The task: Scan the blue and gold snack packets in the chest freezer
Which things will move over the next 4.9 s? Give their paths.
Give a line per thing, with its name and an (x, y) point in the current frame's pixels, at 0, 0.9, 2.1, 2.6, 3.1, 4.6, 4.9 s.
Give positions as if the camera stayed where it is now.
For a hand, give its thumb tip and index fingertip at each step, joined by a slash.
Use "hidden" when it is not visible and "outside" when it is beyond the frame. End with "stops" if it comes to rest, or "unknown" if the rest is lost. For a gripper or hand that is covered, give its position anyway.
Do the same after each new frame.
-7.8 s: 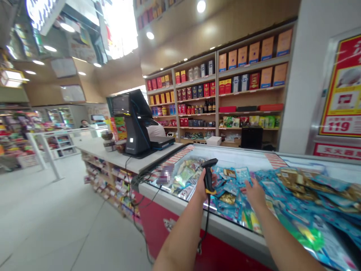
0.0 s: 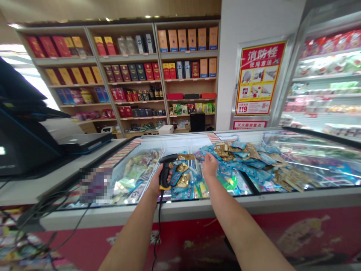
gold snack packet: (182, 168) (182, 168) (188, 164) (186, 161) (189, 157) (194, 150) (209, 154)
right hand: (206, 155)/(205, 153) (194, 160)/(193, 162) (198, 160)/(196, 158) (195, 158)/(193, 157) (196, 160)/(195, 161) (200, 158)/(201, 152) (210, 154)/(211, 153)

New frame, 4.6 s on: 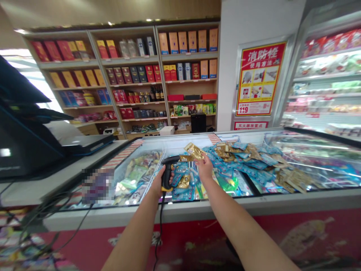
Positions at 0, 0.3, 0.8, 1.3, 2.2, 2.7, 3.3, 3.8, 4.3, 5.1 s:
gold snack packet: (195, 151) (210, 155) stops
gold snack packet: (187, 158) (187, 158) (187, 158) (187, 158) (188, 158) (186, 164) (188, 159) (192, 157) (189, 155) (198, 149)
right hand: (201, 158)/(201, 152) (211, 155)/(212, 153) (210, 156)/(213, 153) (188, 163)/(190, 164) (185, 166)/(188, 163) (189, 165)/(190, 162) (192, 167)/(191, 159) (196, 165)/(196, 156) (193, 165)/(188, 161) (199, 156)/(198, 154)

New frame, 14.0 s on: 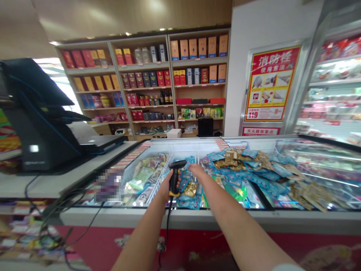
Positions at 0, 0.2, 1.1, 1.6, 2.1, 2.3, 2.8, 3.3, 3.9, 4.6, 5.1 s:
black and yellow barcode scanner: (175, 175) (175, 175) (174, 175) (174, 176) (176, 176) (176, 176) (175, 176) (175, 176) (174, 175) (172, 174) (163, 182)
blue snack packet: (188, 172) (189, 171) (192, 168) (194, 164) (198, 163) (198, 161) (200, 159) (216, 157) (220, 159) stops
left hand: (174, 170)/(179, 177) (173, 170)/(179, 176) (172, 170)/(179, 176) (173, 170)/(179, 176) (173, 171)/(179, 177) (173, 171)/(180, 176) (174, 170)/(180, 175) (174, 170)/(180, 176) (172, 171)/(179, 175) (170, 170)/(176, 176) (162, 175)/(166, 180)
right hand: (186, 165)/(188, 164) (190, 166)/(190, 165) (199, 171)/(198, 167) (200, 169)/(202, 168) (202, 168)/(203, 168) (202, 169)/(203, 167) (202, 165)/(204, 165) (215, 160)/(217, 158) (217, 160)/(221, 157) (191, 172)/(189, 175) (181, 185)/(181, 174)

